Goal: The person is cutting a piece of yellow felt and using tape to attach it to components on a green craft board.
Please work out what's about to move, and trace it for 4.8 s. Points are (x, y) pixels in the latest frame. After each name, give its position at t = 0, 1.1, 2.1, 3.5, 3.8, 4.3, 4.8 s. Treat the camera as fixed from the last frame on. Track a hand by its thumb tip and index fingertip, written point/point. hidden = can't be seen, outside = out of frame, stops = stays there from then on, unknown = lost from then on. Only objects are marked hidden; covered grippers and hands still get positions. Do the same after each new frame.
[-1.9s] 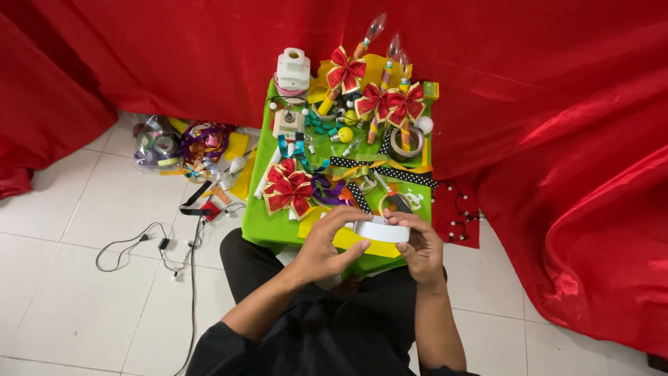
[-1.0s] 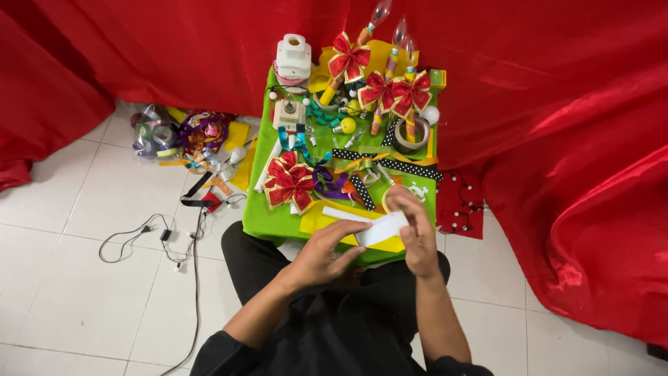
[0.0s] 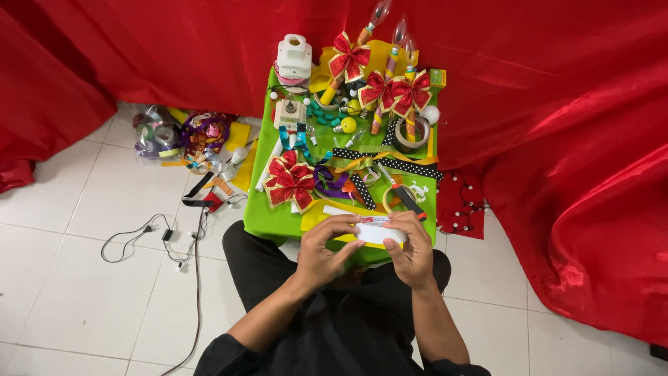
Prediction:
white tape roll: (379, 232) (376, 227) (383, 242) (350, 197) (344, 191) (346, 197) (350, 202)
black and orange craft knife: (403, 196) (403, 196) (403, 196) (416, 211) (408, 235) (397, 242) (393, 243)
left hand: (364, 240)/(357, 232) (355, 231)/(353, 228) (363, 250)/(373, 239) (343, 208)/(351, 204) (344, 209)/(348, 196) (350, 227)/(354, 211) (353, 232)/(359, 216)
right hand: (385, 239)/(382, 227) (372, 243)/(375, 227) (391, 244)/(383, 233) (412, 218)/(418, 205) (410, 244)/(412, 232) (408, 247)/(408, 240) (406, 246)/(406, 243)

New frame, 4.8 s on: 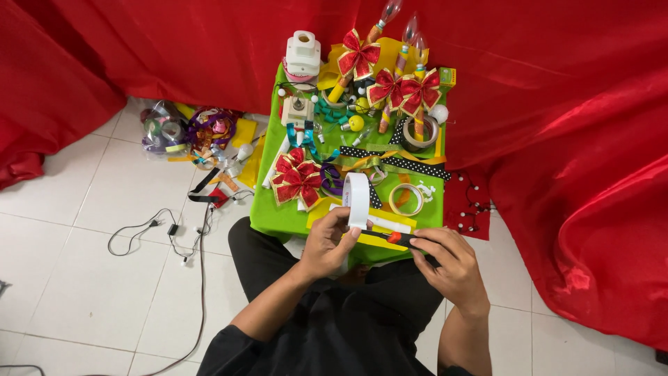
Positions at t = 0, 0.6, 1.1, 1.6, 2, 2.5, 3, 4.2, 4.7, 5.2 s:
white tape roll: (356, 200) (357, 200) (357, 199) (352, 199) (355, 201) (346, 195) (342, 192) (281, 217) (273, 206) (269, 206)
black and orange craft knife: (402, 239) (400, 239) (399, 239) (394, 236) (389, 234) (395, 234) (403, 233) (402, 181) (408, 186) (408, 186)
left hand: (358, 229)/(365, 214) (359, 233)/(363, 217) (357, 232)/(362, 216) (354, 229)/(355, 218) (357, 228)/(360, 223) (353, 222)/(356, 214) (344, 217)/(349, 209) (270, 207)/(273, 211) (259, 195)/(262, 195) (274, 201)/(276, 194)
right hand: (411, 245)/(411, 242) (411, 249)/(412, 242) (412, 249)/(411, 242) (408, 244)/(407, 239) (399, 239)/(397, 238) (405, 239)/(403, 237) (412, 237)/(411, 234) (401, 191)/(406, 183) (384, 213)/(383, 205) (377, 221)/(375, 213)

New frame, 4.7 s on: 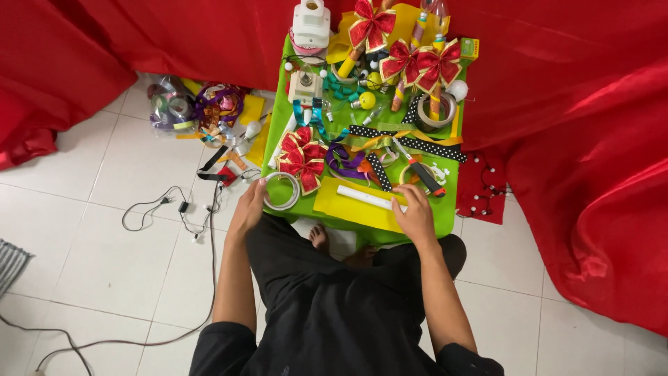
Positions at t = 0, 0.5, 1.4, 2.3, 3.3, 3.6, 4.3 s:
small white tape piece: hidden hidden (372, 229) (391, 215) (379, 212) (368, 214) (367, 213)
left hand: (265, 180)/(269, 179) (280, 186)/(282, 180) (373, 228)/(370, 220) (365, 200)/(374, 192) (355, 194)/(363, 189) (348, 224)/(352, 220) (354, 214)/(359, 210)
right hand: (394, 199)/(393, 191) (386, 208)/(385, 200) (378, 235)/(376, 233) (393, 221)/(395, 217) (381, 217)/(382, 214) (372, 216)/(372, 214) (370, 215)/(371, 213)

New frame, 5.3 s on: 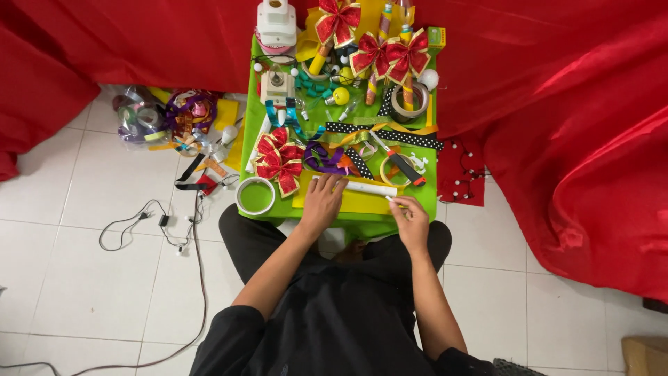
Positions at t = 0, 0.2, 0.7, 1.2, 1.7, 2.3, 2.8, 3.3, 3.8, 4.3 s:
white tube: (358, 187) (360, 190) (363, 194) (389, 191) (351, 202) (347, 210) (345, 237) (331, 232) (336, 237) (334, 238)
yellow felt strip: (352, 196) (352, 196) (352, 196) (390, 201) (364, 187) (359, 182) (353, 197) stops
small white tape piece: (390, 198) (410, 196) (436, 199) (449, 198) (431, 202) (386, 211) (392, 194) (366, 209) (363, 203) (356, 211)
left hand: (338, 190)/(347, 179) (341, 189)/(348, 185) (355, 192)/(360, 187) (378, 202)/(380, 189) (352, 202)/(347, 199) (339, 220)/(345, 204) (337, 244)/(342, 229) (323, 240)/(329, 226) (330, 245)/(334, 232) (326, 245)/(332, 232)
right hand: (390, 204)/(391, 201) (409, 202)/(410, 199) (435, 204)/(437, 201) (450, 207)/(452, 203) (431, 208)/(432, 204) (385, 214)/(384, 212) (390, 199)/(390, 196) (369, 213)/(369, 208) (365, 207)/(366, 204) (361, 215)/(360, 211)

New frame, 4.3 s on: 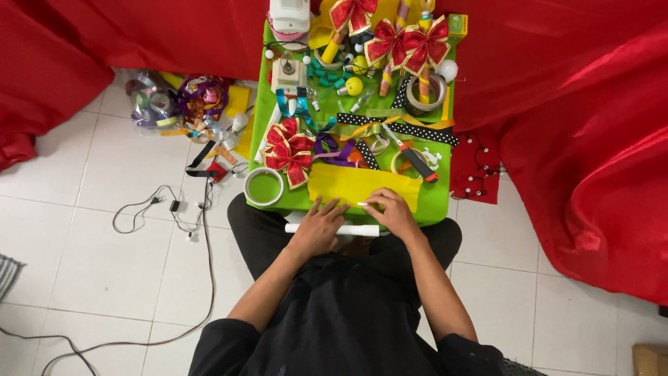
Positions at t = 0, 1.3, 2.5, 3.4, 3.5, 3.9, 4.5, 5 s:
right hand: (367, 207)/(367, 203) (364, 207)/(363, 206) (365, 208)/(364, 206) (363, 208)/(363, 206) (364, 207)/(363, 205) (367, 207)/(367, 201) (382, 209)/(375, 206) (385, 209)/(376, 206)

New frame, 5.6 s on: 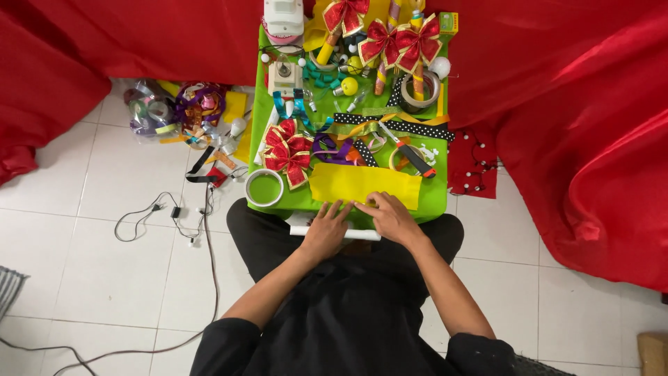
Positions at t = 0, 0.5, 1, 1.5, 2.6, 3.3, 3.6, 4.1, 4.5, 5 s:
white tube: (345, 234) (346, 233) (348, 232) (348, 231) (346, 228) (398, 165) (401, 166) (412, 162) (382, 157) (379, 156)
yellow felt strip: (364, 185) (364, 185) (364, 185) (364, 185) (364, 185) (364, 185) (364, 185) (365, 180) (312, 186) (340, 193)
left hand: (338, 232)/(338, 226) (338, 231)/(340, 224) (338, 231)/(339, 225) (339, 229)/(341, 222) (338, 233)/(344, 220) (338, 218)/(332, 197) (331, 216)/(325, 198) (335, 210)/(329, 182) (309, 209)/(283, 188) (338, 226)/(318, 185)
right hand: (378, 211)/(357, 206) (388, 211)/(367, 207) (387, 211)/(359, 199) (388, 206)/(357, 200) (362, 240)/(356, 226) (410, 193)/(413, 180) (411, 194)/(415, 181) (418, 193)/(423, 178) (394, 189)/(397, 174) (374, 200)/(380, 180)

